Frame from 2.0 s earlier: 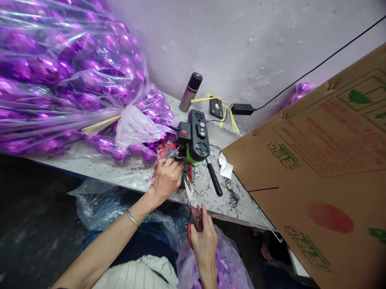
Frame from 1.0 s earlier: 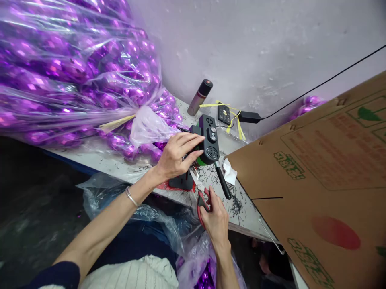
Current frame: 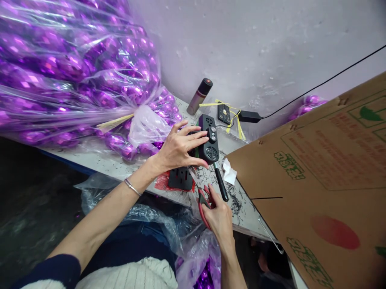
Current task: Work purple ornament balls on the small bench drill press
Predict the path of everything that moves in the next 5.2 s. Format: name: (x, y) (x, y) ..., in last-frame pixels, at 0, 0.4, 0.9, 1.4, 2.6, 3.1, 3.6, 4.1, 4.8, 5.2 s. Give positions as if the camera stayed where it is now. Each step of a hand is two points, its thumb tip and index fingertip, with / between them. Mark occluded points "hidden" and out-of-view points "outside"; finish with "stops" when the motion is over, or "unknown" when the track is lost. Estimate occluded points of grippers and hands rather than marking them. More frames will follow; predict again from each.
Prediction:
left hand: (209, 168)/(209, 141) (209, 166)/(209, 140) (208, 167)/(208, 141) (209, 167)/(209, 140) (215, 158)/(219, 134) (219, 175)/(222, 149) (222, 175)/(220, 150) stops

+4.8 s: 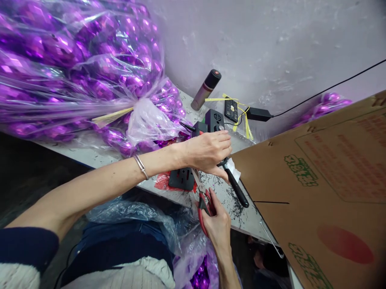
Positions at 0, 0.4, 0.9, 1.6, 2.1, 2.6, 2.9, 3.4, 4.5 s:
red and black scissors: (203, 195) (202, 197) (206, 198) (209, 205) (208, 200) (202, 196) (203, 197) (205, 201) (209, 208)
right hand: (203, 209)/(208, 188) (201, 208)/(209, 189) (201, 208)/(209, 192) (203, 212)/(210, 196) (202, 208)/(210, 193) (200, 207)/(210, 191) (202, 209)/(211, 191) (200, 210)/(209, 194) (198, 206)/(205, 193)

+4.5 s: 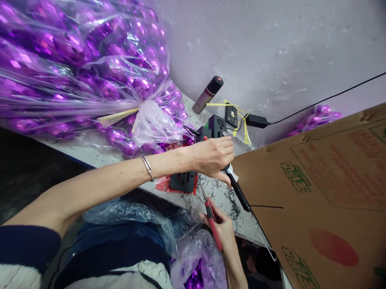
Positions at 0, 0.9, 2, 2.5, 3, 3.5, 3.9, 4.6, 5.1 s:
red and black scissors: (209, 210) (206, 202) (201, 202) (198, 199) (196, 196) (196, 196) stops
left hand: (231, 185)/(227, 156) (231, 186)/(229, 156) (229, 183)/(229, 156) (224, 180)/(230, 154) (225, 180)/(232, 154) (225, 180)/(232, 153) (224, 179)/(231, 154) (226, 181)/(232, 153) (226, 181)/(231, 153)
right hand: (198, 208)/(204, 195) (202, 210)/(212, 195) (202, 214)/(211, 194) (200, 215)/(207, 193) (197, 212)/(206, 193) stops

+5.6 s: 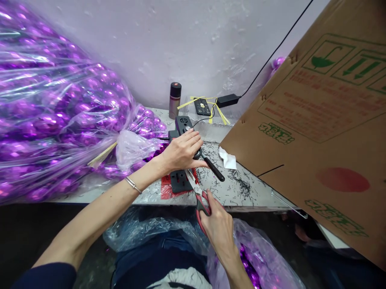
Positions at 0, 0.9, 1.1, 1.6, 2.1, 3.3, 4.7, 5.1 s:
red and black scissors: (199, 195) (197, 189) (196, 194) (197, 193) (198, 194) (198, 190) (207, 196) (200, 189)
right hand: (205, 208)/(206, 189) (199, 203)/(203, 184) (200, 206)/(203, 188) (200, 206)/(202, 189) (202, 209)/(203, 190) (200, 204)/(202, 185) (206, 205)/(212, 187) (199, 198)/(207, 181)

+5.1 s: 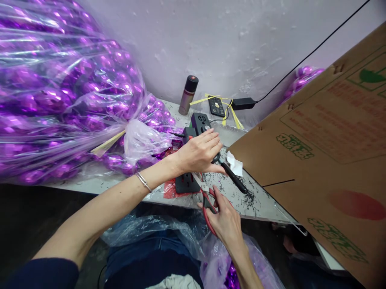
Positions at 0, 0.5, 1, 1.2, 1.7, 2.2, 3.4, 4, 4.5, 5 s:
red and black scissors: (206, 193) (205, 192) (205, 196) (205, 196) (202, 194) (206, 197) (207, 201) (204, 195) (200, 191) (203, 194)
right hand: (204, 202)/(213, 185) (204, 202)/(212, 185) (204, 205)/(212, 189) (206, 209)/(214, 192) (203, 208)/(211, 191) (208, 212)/(216, 193) (205, 212)/(214, 196) (205, 208)/(214, 191) (204, 204)/(213, 187) (206, 210)/(213, 191)

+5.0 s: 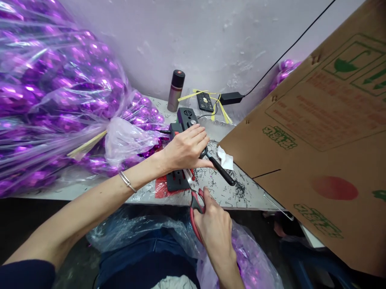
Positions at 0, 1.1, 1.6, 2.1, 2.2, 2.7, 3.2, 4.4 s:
red and black scissors: (195, 191) (199, 192) (210, 186) (209, 183) (203, 186) (215, 189) (211, 185) (208, 184)
right hand: (198, 206)/(204, 187) (190, 195)/(193, 187) (197, 192)/(206, 193) (198, 192)/(207, 192) (199, 196)/(206, 195) (213, 198)/(214, 184) (206, 195)/(211, 181) (205, 190)/(207, 176)

